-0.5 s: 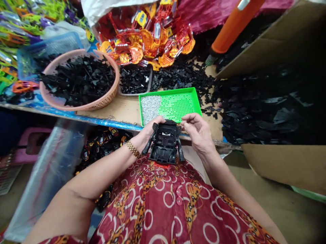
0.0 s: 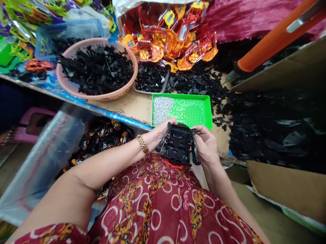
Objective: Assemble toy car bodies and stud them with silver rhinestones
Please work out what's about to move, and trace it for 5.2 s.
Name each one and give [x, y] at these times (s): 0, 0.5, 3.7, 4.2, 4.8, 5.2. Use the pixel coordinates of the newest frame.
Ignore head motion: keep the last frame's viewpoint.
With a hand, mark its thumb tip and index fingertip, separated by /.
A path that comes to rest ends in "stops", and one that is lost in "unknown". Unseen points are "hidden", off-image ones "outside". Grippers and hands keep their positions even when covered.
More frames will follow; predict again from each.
black and orange toy car body: [178, 145] [180, 143] [173, 155] [181, 174] [186, 179] [185, 178]
right hand: [189, 132]/[191, 131] [184, 130]/[188, 127] [182, 134]/[187, 138] [186, 151]/[196, 146] [192, 160]/[201, 149] [186, 157]/[195, 147]

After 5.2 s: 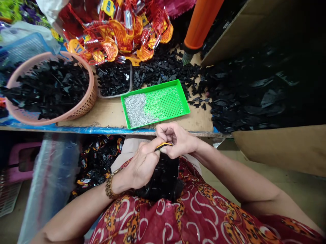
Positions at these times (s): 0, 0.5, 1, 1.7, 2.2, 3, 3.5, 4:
black and orange toy car body: [163, 174] [161, 169] [159, 170] [151, 156] [155, 164] [159, 165] [161, 168] [156, 164]
left hand: [157, 153]/[165, 158] [160, 147]/[166, 152] [157, 146]/[158, 154] [154, 132]/[153, 136] [158, 145]/[157, 151] [163, 147]/[160, 154] [165, 152]/[162, 156] [165, 146]/[156, 153]
right hand: [161, 153]/[169, 140] [159, 147]/[168, 140] [164, 151]/[166, 143] [160, 128]/[159, 129] [161, 149]/[164, 140] [165, 151]/[167, 141] [167, 154]/[167, 142] [160, 148]/[165, 143]

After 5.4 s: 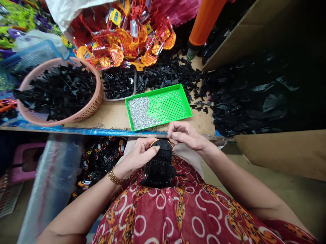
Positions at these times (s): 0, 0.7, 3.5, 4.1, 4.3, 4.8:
black and orange toy car body: [159, 164] [149, 147] hidden [147, 146] stops
orange electric screwdriver: [208, 19] [208, 19] [205, 34] [196, 47] [196, 47] [193, 50]
left hand: [162, 147]/[160, 154] [148, 124]/[150, 127] unknown
right hand: [168, 137]/[170, 138] [181, 116]/[186, 118] [168, 46]/[179, 42] [167, 63]/[173, 52] [167, 64]/[173, 53] [165, 67]/[169, 57]

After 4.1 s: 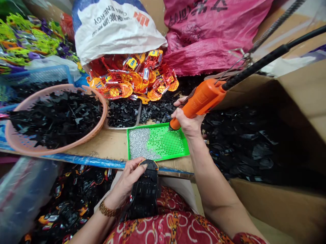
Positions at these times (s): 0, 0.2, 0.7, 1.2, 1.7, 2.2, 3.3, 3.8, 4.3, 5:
black and orange toy car body: [145, 189] [145, 189] [144, 190] [144, 193] [144, 194] [144, 194] [144, 193] [144, 193] [143, 195] [145, 197]
orange electric screwdriver: [199, 102] [199, 102] [197, 103] [199, 103] [199, 103] [197, 103] [200, 104] [200, 104] [198, 104] [257, 106]
left hand: [150, 164]/[147, 173] [149, 164]/[146, 171] [149, 164]/[145, 172] [150, 167]/[146, 173] [148, 168]/[144, 172] [148, 168]/[146, 169] [145, 166]/[142, 163] [146, 166]/[143, 163] [146, 169]/[142, 164] [148, 170]/[145, 171]
right hand: [174, 110]/[180, 103] [174, 110]/[180, 103] [172, 111]/[176, 105] [173, 111]/[179, 104] [174, 112]/[179, 104] [172, 111]/[177, 104] [175, 111]/[181, 103] [175, 112]/[181, 104] [174, 112]/[180, 102] [205, 117]/[210, 105]

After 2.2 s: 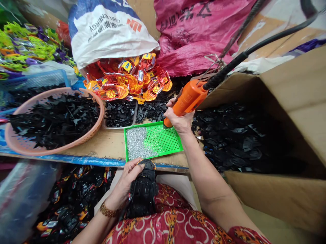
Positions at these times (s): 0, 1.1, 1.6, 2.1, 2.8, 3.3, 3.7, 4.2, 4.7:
black and orange toy car body: [142, 189] [142, 189] [142, 188] [142, 190] [143, 191] [147, 193] stops
orange electric screwdriver: [187, 100] [190, 102] [191, 102] [189, 101] [231, 98] [204, 141] [202, 140] [204, 138] [212, 151]
left hand: [145, 164]/[143, 166] [143, 163]/[140, 161] [143, 163]/[141, 161] [144, 165]/[139, 162] [145, 165]/[142, 167] [148, 167]/[145, 175] unknown
right hand: [166, 109]/[170, 102] [168, 109]/[173, 102] [168, 110]/[173, 102] [167, 110]/[173, 101] [190, 111]/[195, 100] [162, 153]/[170, 131] [157, 155]/[163, 134] [157, 155]/[166, 136] [157, 159]/[164, 150]

